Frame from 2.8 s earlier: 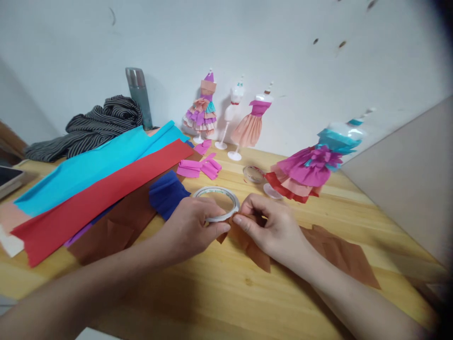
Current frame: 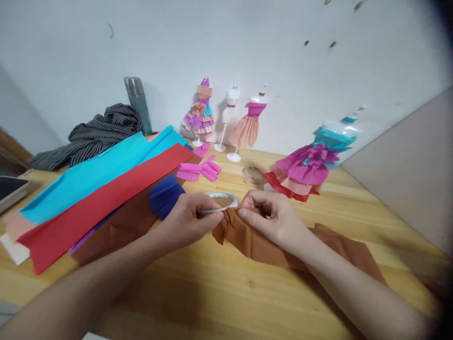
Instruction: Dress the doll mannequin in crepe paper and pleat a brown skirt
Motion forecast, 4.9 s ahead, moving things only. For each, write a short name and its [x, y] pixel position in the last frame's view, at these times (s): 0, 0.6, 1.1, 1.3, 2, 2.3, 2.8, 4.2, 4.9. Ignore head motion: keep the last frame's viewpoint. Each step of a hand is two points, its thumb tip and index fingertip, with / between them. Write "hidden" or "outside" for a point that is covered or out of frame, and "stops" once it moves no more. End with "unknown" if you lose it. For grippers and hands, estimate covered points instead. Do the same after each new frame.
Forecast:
white tape roll: [219, 202] [220, 205] [221, 205] [220, 215] [216, 189] [217, 192] [217, 196] [216, 209] [214, 201]
pleated brown crepe paper strip: [251, 240] [251, 243] [251, 243] [249, 253] [250, 229] [247, 233] [244, 236] [242, 251] [243, 245]
left hand: [219, 215]/[215, 228] [221, 218]/[217, 231] [222, 220]/[215, 232] [223, 222]/[216, 231] [226, 204]/[215, 211] unknown
right hand: [237, 210]/[251, 219] [238, 215]/[245, 222] [236, 215]/[246, 220] [231, 223]/[233, 220] [232, 201]/[237, 207] [231, 204]/[235, 210] [229, 207]/[233, 215] [225, 220]/[228, 228] [233, 214]/[229, 202]

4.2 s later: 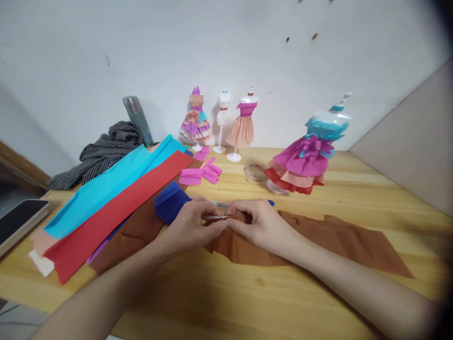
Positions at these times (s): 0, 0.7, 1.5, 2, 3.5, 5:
white tape roll: [217, 211] [214, 203] [217, 202] [219, 202] [215, 200] [221, 203]
pleated brown crepe paper strip: [244, 249] [246, 243] [261, 240] [259, 238] [259, 243] [270, 247]
left hand: [227, 222]/[218, 229] [223, 216]/[219, 226] [230, 212]/[224, 222] [224, 215]/[226, 221] [222, 213]/[223, 217] [226, 216]/[224, 224]
right hand: [226, 221]/[230, 228] [234, 214]/[229, 203] [234, 207]/[246, 213] [237, 215]/[245, 224] [232, 214]/[237, 222] [233, 217]/[241, 224]

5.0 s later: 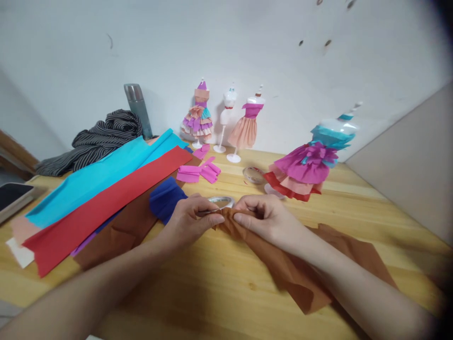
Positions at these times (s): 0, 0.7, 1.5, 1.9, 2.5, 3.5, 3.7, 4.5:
white tape roll: [219, 203] [220, 206] [223, 208] [227, 213] [188, 220] [194, 222] [193, 222] [214, 202]
pleated brown crepe paper strip: [268, 252] [268, 256] [271, 253] [265, 258] [226, 215] [228, 222] [228, 221] [228, 230]
left hand: [224, 217]/[221, 224] [227, 221]/[223, 226] [229, 224]/[222, 229] [231, 218]/[223, 232] [208, 190]/[211, 202] [216, 198]/[219, 216] [217, 199]/[215, 216] [218, 208]/[204, 220]
right hand: [232, 218]/[239, 226] [233, 219]/[245, 219] [228, 219]/[230, 213] [223, 225]/[222, 218] [223, 259]/[229, 266] [213, 238]/[224, 253] [211, 241]/[223, 254] [228, 302]/[236, 312]

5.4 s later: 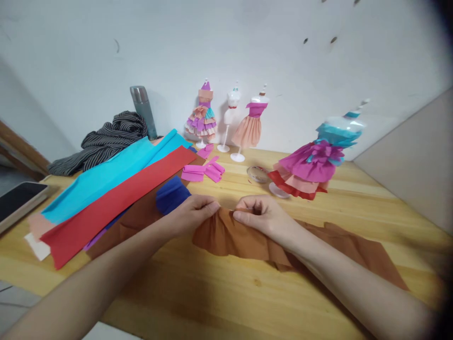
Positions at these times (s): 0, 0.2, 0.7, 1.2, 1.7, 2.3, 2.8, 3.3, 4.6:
white tape roll: hidden hidden [224, 203] [221, 198] [222, 198] [223, 197] [222, 199] [221, 193] [226, 193]
pleated brown crepe paper strip: [244, 240] [246, 238] [246, 243] [249, 242] [247, 240] [251, 240] [252, 238] [251, 233] [254, 233]
left hand: [222, 205]/[208, 218] [223, 210]/[211, 219] [221, 205]/[219, 217] [221, 204]/[219, 216] [220, 202]/[213, 218] [223, 204]/[218, 220] [225, 207]/[222, 223] [218, 199]/[217, 208] [222, 202]/[220, 216]
right hand: [228, 215]/[241, 222] [231, 215]/[240, 222] [232, 218]/[233, 223] [234, 216]/[232, 219] [233, 214]/[229, 214] [234, 208]/[240, 214] [234, 205]/[243, 212] [237, 206]/[250, 215] [240, 204]/[250, 216]

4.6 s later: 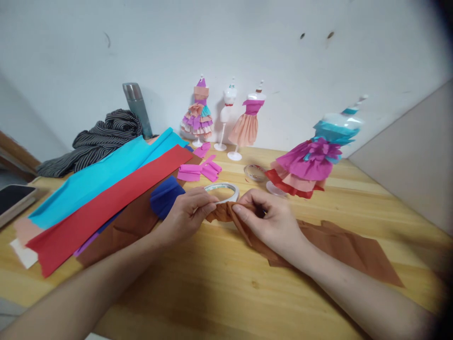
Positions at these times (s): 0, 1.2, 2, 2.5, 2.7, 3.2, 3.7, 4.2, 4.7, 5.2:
pleated brown crepe paper strip: [251, 235] [249, 238] [249, 240] [244, 217] [246, 218] [244, 213] [244, 220] [242, 222] [240, 225] [241, 238]
right hand: [237, 204]/[247, 217] [234, 209]/[246, 220] [232, 212]/[235, 220] [230, 214]/[232, 212] [233, 212]/[230, 212] [234, 209]/[229, 211] [231, 212]/[226, 216] [230, 216]/[232, 229] [227, 220]/[226, 226] [231, 213]/[240, 222]

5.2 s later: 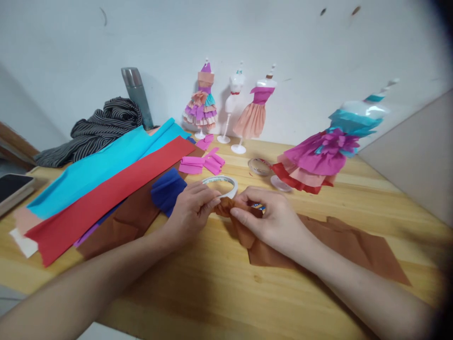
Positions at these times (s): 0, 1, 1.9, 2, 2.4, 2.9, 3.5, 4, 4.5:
white tape roll: [219, 188] [221, 188] [224, 191] [224, 190] [225, 191] [228, 193] [224, 192] stops
pleated brown crepe paper strip: [246, 233] [248, 237] [252, 239] [252, 239] [255, 237] [257, 229] stops
right hand: [236, 207]/[245, 216] [235, 207]/[231, 213] [235, 204]/[245, 212] [236, 203]/[246, 211] [232, 202]/[253, 208] [240, 198]/[249, 207] [241, 201]/[247, 209] [239, 201]/[248, 209] [242, 205]/[249, 213]

